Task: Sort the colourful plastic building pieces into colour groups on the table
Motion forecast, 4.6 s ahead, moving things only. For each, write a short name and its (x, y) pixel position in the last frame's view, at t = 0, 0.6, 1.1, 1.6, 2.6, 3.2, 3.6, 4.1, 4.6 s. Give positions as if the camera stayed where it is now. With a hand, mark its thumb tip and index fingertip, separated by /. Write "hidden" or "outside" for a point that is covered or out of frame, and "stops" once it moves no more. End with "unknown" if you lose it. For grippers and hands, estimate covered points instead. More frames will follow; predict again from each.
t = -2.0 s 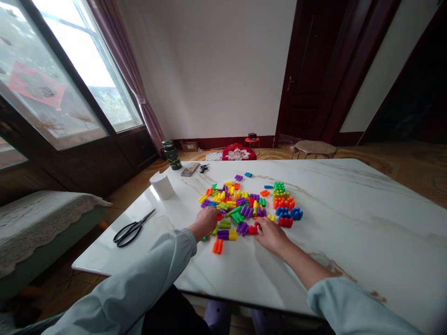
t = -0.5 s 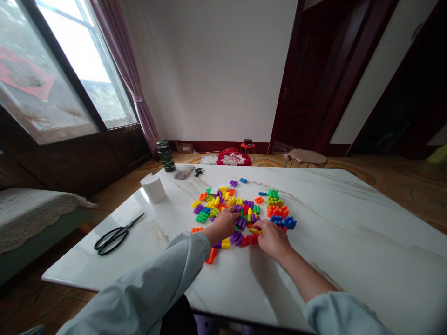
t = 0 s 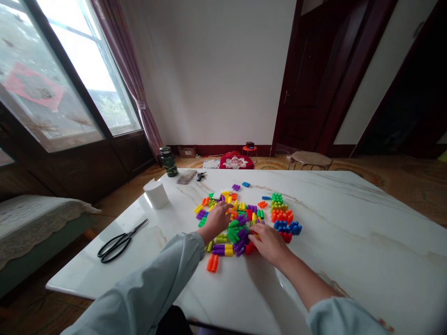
red building block: hidden hidden hidden (222, 189) (262, 242) (303, 237) (297, 235) hidden hidden
left hand: (229, 213)/(233, 207) (224, 195)/(222, 189) (220, 199)/(223, 194) (221, 194)/(224, 192) (263, 248)/(252, 245) (242, 225)/(237, 219) (243, 233)/(238, 217) (242, 219)/(244, 228) (247, 233)/(235, 236)
right hand: (251, 235)/(248, 234) (249, 242)/(243, 239) (246, 247)/(240, 244) (247, 245)/(242, 241) (256, 250)/(256, 246) (305, 240)/(303, 237) (300, 239)/(295, 233) (258, 231)/(256, 222) (271, 226)/(267, 225)

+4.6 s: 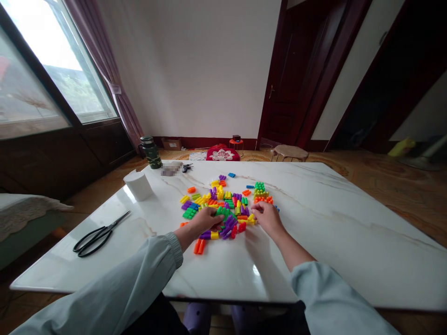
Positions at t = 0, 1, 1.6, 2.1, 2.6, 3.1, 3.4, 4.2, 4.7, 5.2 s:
yellow double block: hidden hidden (238, 202) (239, 203) (239, 204) (236, 200) (232, 207) (233, 208) (268, 213) (268, 223)
left hand: (231, 217)/(220, 221) (232, 213)/(228, 210) (231, 213)/(228, 211) (230, 213)/(228, 211) (229, 212)/(227, 211) (230, 201)/(231, 201) (230, 209)/(227, 209) (234, 215)/(231, 208) (240, 221)/(242, 213) (232, 231)/(236, 226)
right hand: (253, 210)/(249, 210) (240, 210)/(237, 211) (242, 210)/(239, 204) (240, 213)/(232, 205) (242, 209)/(240, 203) (238, 202)/(235, 199) (232, 209)/(231, 207) (229, 211)/(233, 206) (267, 216)/(269, 211) (271, 226)/(270, 220)

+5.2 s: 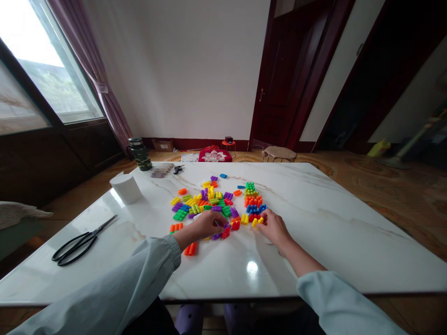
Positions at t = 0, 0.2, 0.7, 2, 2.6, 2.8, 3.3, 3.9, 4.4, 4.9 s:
yellow double block: hidden hidden hidden (218, 195) (216, 194) (219, 205) (214, 208) (233, 208) (270, 221) (268, 222)
left hand: (223, 231)/(227, 226) (222, 232)/(227, 226) (203, 222)/(208, 222) (207, 236)/(209, 234) (210, 223)/(210, 219) (216, 209)/(215, 203) (216, 209)/(213, 210) (232, 216)/(230, 212) (214, 222)/(213, 217) (214, 219)/(212, 216)
right hand: (260, 225)/(260, 218) (259, 224)/(259, 218) (236, 223)/(233, 223) (224, 200)/(216, 193) (222, 196)/(217, 192) (225, 206)/(220, 204) (227, 206)/(223, 206) (237, 210)/(235, 204) (272, 226)/(272, 221) (273, 221)/(267, 213)

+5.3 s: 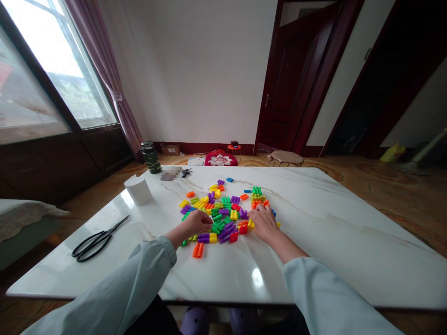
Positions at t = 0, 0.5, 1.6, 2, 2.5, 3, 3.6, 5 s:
red double block: (243, 229) (243, 229) (238, 229) (270, 222) (267, 232) hidden hidden hidden
red double block: (234, 236) (234, 236) (231, 233) (229, 235) (232, 233) (238, 227) (252, 221) hidden
left hand: (212, 228)/(212, 226) (218, 237)/(222, 233) (228, 236)/(230, 235) (228, 240)/(231, 238) (229, 237)/(233, 234) (236, 229)/(239, 227) (244, 226)/(251, 221) (204, 241)/(206, 236)
right hand: (256, 224)/(248, 219) (252, 224)/(246, 220) (240, 235)/(237, 230) (272, 225)/(267, 221) (271, 234)/(267, 232) (249, 232)/(248, 226) (252, 223)/(252, 222) (250, 238)/(247, 235)

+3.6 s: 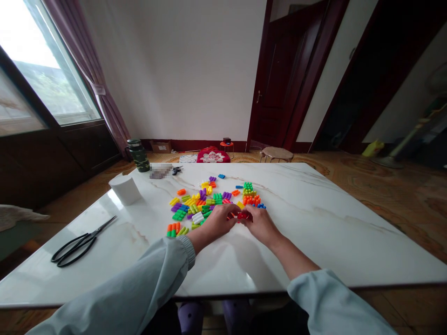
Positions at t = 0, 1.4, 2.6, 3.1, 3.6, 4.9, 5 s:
orange double block: (188, 248) (188, 248) (188, 248) (188, 248) (188, 248) (198, 236) (202, 231)
red double block: (242, 216) hidden (265, 228) stops
yellow building block: (204, 235) (204, 235) (216, 225) (218, 236) (224, 228) hidden hidden
left hand: (235, 220)/(242, 215) (196, 238)/(198, 232) (212, 225)/(209, 232) (216, 239)/(213, 234) (206, 227)/(207, 227) (199, 246)/(203, 239) (203, 240)/(206, 232)
right hand: (242, 217)/(242, 216) (241, 233)/(238, 230) (217, 228)/(216, 218) (218, 244)/(221, 241) (226, 232)/(228, 229) (227, 222)/(225, 219) (222, 230)/(220, 223)

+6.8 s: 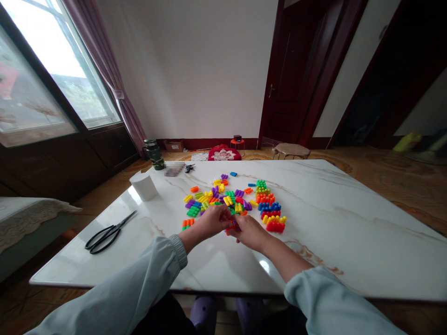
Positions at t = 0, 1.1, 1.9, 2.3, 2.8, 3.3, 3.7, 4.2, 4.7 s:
left hand: (230, 226)/(229, 221) (229, 225)/(233, 222) (231, 225)/(234, 222) (230, 224)/(233, 220) (224, 226)/(226, 225) (199, 216)/(198, 207) (205, 211)/(215, 200) (211, 204)/(216, 200) (208, 208)/(221, 198)
right hand: (230, 231)/(228, 227) (232, 228)/(231, 224) (232, 226)/(228, 219) (235, 224)/(227, 217) (242, 225)/(236, 223) (235, 236)/(233, 232) (236, 248)/(233, 239) (232, 250)/(230, 240) (232, 249)/(229, 238)

